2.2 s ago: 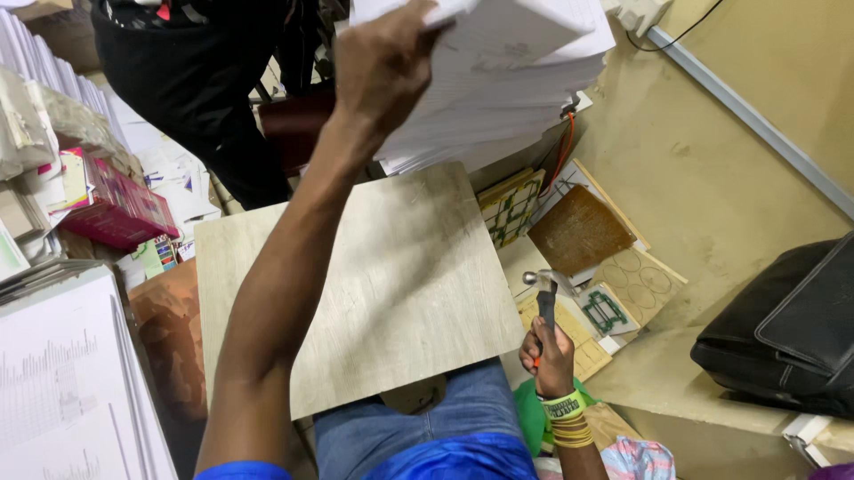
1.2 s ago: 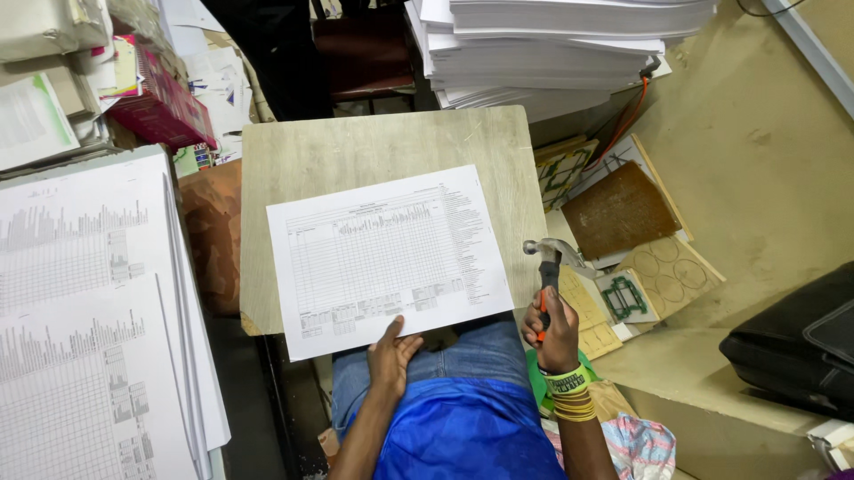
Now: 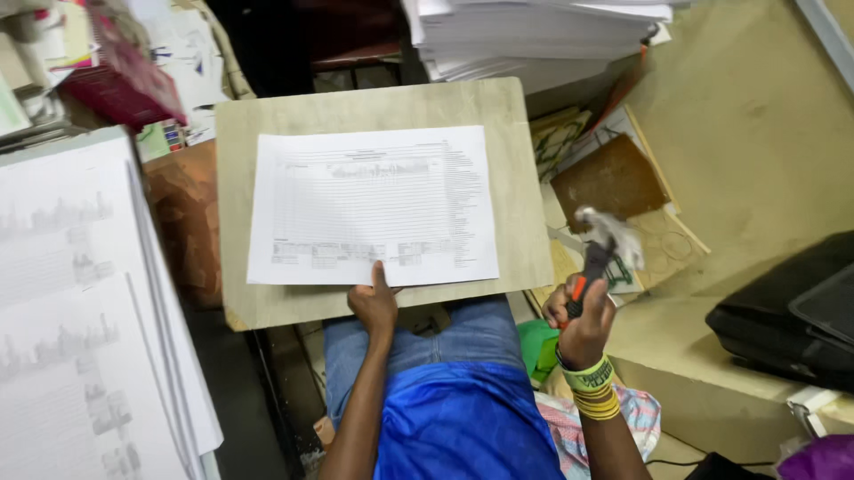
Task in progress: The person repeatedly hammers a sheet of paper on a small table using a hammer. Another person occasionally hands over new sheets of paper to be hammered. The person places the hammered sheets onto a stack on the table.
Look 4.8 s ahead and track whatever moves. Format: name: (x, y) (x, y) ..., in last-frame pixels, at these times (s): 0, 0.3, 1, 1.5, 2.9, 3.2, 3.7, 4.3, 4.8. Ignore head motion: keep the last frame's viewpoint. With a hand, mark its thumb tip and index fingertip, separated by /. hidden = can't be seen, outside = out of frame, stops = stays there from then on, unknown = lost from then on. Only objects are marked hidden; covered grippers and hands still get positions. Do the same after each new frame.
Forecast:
claw hammer with black and orange handle: (595, 264) (519, 267) (527, 218) (533, 212) (495, 169) (506, 163) (506, 170) (533, 147) (550, 229)
right hand: (608, 281)/(567, 292) (534, 274)/(516, 300) (521, 231)/(507, 245) (550, 218)/(526, 246) (506, 169)/(494, 201) (514, 164)/(508, 203) (513, 170)/(506, 199) (553, 157)/(531, 192) (521, 243)/(519, 258)

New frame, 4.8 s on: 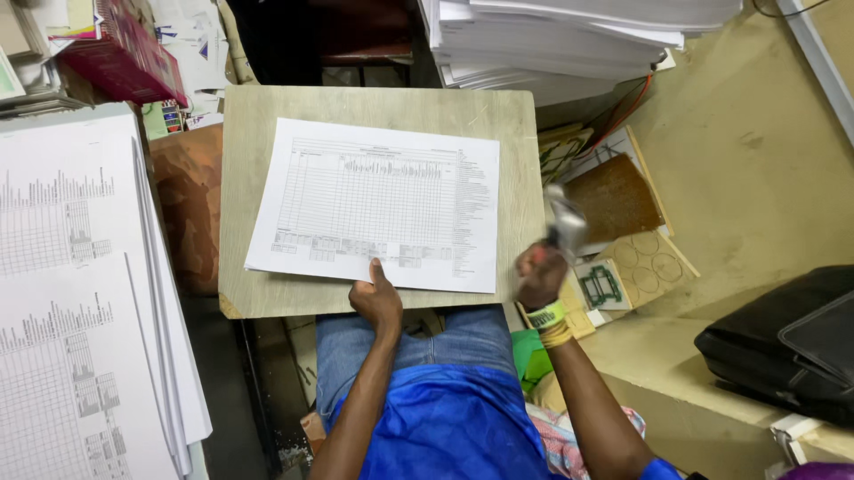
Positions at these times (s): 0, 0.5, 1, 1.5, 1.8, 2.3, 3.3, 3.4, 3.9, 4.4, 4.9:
claw hammer with black and orange handle: (554, 240) (507, 284) (579, 225) (536, 163) (524, 175) (498, 201) (570, 255) (574, 277) (573, 268) (562, 251) (517, 306)
set of printed form sheets: (379, 204) (378, 198) (377, 199) (381, 201) (362, 193) outside (60, 357) stops
set of printed form sheets: hidden hidden hidden outside outside outside outside outside outside (514, 43) (390, 259)
left hand: (376, 265)/(383, 288) (374, 260)/(381, 286) (372, 262)/(378, 280) (375, 261)/(384, 280) (365, 239)/(366, 269) (92, 465)/(111, 421) outside outside (486, 7)/outside outside (405, 329)/(404, 364)
right hand: (524, 252)/(521, 266) (520, 289)/(509, 322) (600, 242)/(551, 257) (523, 172)/(516, 193) (538, 172)/(520, 203) (512, 198)/(495, 225) (576, 267)/(556, 287) (577, 287)/(559, 309) (574, 277)/(556, 300) (552, 261)/(532, 247) (478, 313)/(494, 316)

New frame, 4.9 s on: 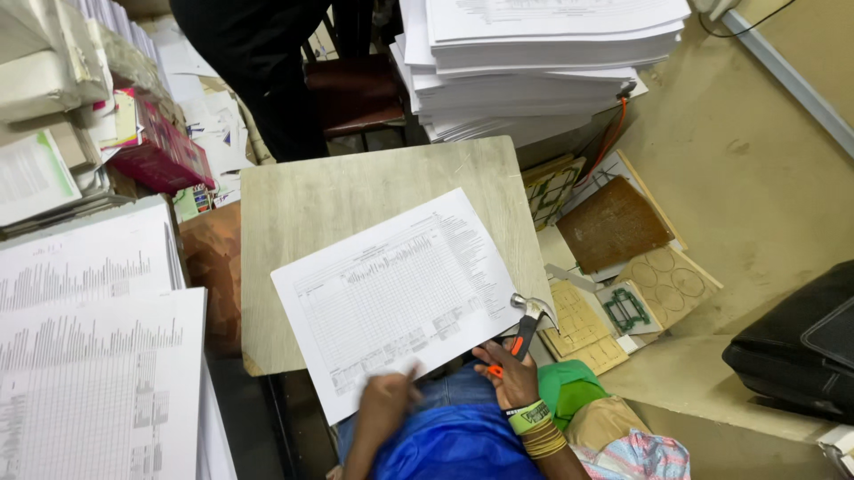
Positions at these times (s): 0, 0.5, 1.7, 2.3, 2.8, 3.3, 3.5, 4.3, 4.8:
claw hammer with black and orange handle: (524, 333) (518, 317) (512, 300) (566, 253) (548, 275) (525, 203) (543, 181) (549, 172) (591, 237)
set of printed form sheets: (396, 300) (386, 271) (388, 247) (393, 250) (385, 247) stops
left hand: (416, 366)/(419, 401) (374, 329)/(365, 331) (374, 304)/(386, 325) (405, 310)/(402, 321) (399, 306)/(402, 323) stops
right hand: (487, 345)/(504, 346) (522, 320)/(506, 341) (516, 306)/(510, 333) (579, 252)/(559, 280) (555, 280)/(523, 298) (519, 224)/(530, 214) (559, 192)/(534, 210) (562, 181)/(537, 204) (585, 252)/(562, 250)

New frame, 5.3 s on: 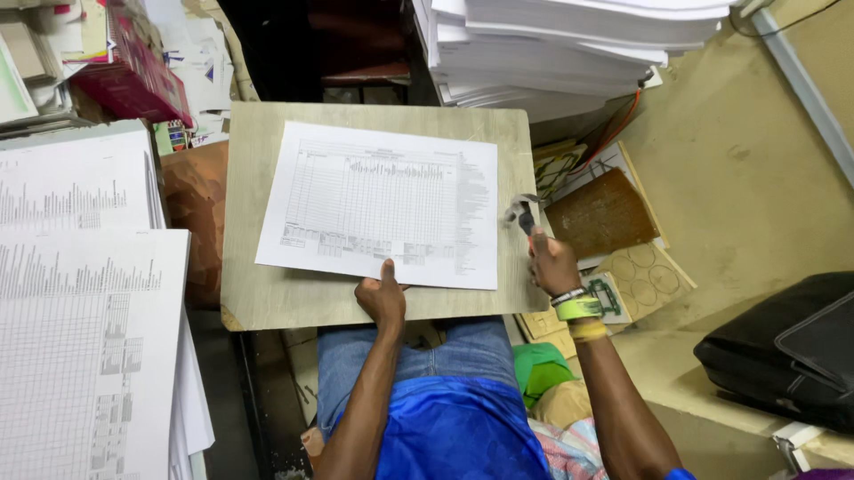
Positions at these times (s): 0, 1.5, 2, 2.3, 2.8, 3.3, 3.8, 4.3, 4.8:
claw hammer with black and orange handle: (527, 227) (516, 189) (527, 172) (513, 242) (572, 233) (527, 264) (476, 263) (498, 274) (545, 315)
set of printed form sheets: (383, 204) (381, 202) (381, 202) (382, 198) (384, 202) (341, 153) outside (75, 349) (75, 349)
left hand: (392, 265)/(395, 287) (390, 267)/(394, 285) (389, 266)/(391, 286) (388, 265)/(393, 284) (385, 267)/(389, 286) (331, 218)/(330, 233) (134, 417)/(166, 382) (306, 277)/(328, 274) (533, 27)/outside
right hand: (541, 231)/(531, 261) (517, 187)/(513, 209) (543, 173)/(525, 209) (519, 249)/(520, 268) (587, 242)/(552, 270) (540, 271)/(527, 298) (489, 270)/(487, 299) (508, 283)/(498, 305) (550, 329)/(542, 352)

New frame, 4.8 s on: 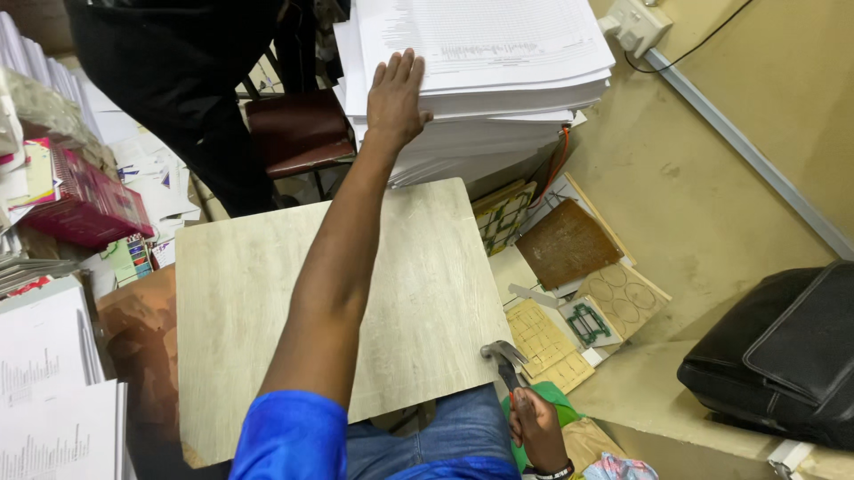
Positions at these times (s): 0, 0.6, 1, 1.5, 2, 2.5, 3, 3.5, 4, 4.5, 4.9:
claw hammer with black and orange handle: (508, 376) (492, 348) (507, 368) (496, 378) (478, 351) (505, 333) (571, 370) (468, 346) (475, 305) (471, 314) (559, 341)
set of printed form sheets: (487, 33) (434, 151) (346, 358) (340, 376) (334, 331) (337, 320) (337, 315) (328, 321) stops
left hand: (431, 115)/(420, 56) (312, 82)/(308, 73) (233, 324)/(233, 330) (373, 456)/(384, 450) (339, 381)/(326, 380) (335, 369)/(318, 365) (340, 372)/(327, 369) (336, 372)/(323, 367) (334, 377)/(323, 374) (331, 372)/(322, 372) (330, 371)/(341, 380)
right hand: (516, 390)/(514, 415) (502, 362)/(491, 384) (491, 380)/(489, 377) (494, 387)/(488, 411) (489, 351)/(479, 378) (524, 348)/(506, 373) (575, 387)/(543, 362) (481, 349)/(479, 385) (483, 309)/(475, 336) (483, 320)/(468, 345) (559, 367)/(529, 354)

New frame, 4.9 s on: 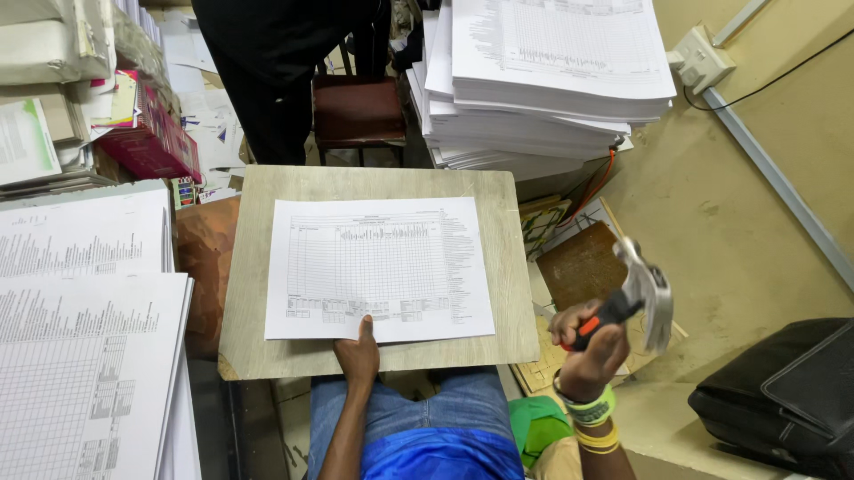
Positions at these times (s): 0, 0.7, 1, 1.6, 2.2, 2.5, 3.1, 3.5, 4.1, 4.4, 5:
claw hammer with black and orange handle: (615, 309) (557, 307) (521, 312) (544, 329) (499, 318) (526, 312) (528, 328) (492, 286) (526, 221) (498, 237) (494, 237)
left hand: (368, 318)/(375, 330) (370, 320)/(362, 322) (367, 318)/(357, 318) (368, 319)/(368, 320) (368, 319)/(358, 317) (370, 317)/(359, 317) (370, 320)/(362, 321) (365, 323)/(356, 320) (369, 317)/(357, 316) (368, 320)/(358, 319) (368, 320)/(363, 322)
right hand: (613, 330)/(580, 321) (566, 317)/(539, 334) (529, 319)/(509, 340) (538, 339)/(520, 356) (515, 324)/(495, 352) (539, 312)/(519, 338) (508, 342)/(510, 354) (496, 289)/(486, 315) (536, 228)/(513, 253) (507, 236)/(494, 261) (502, 237)/(492, 261)

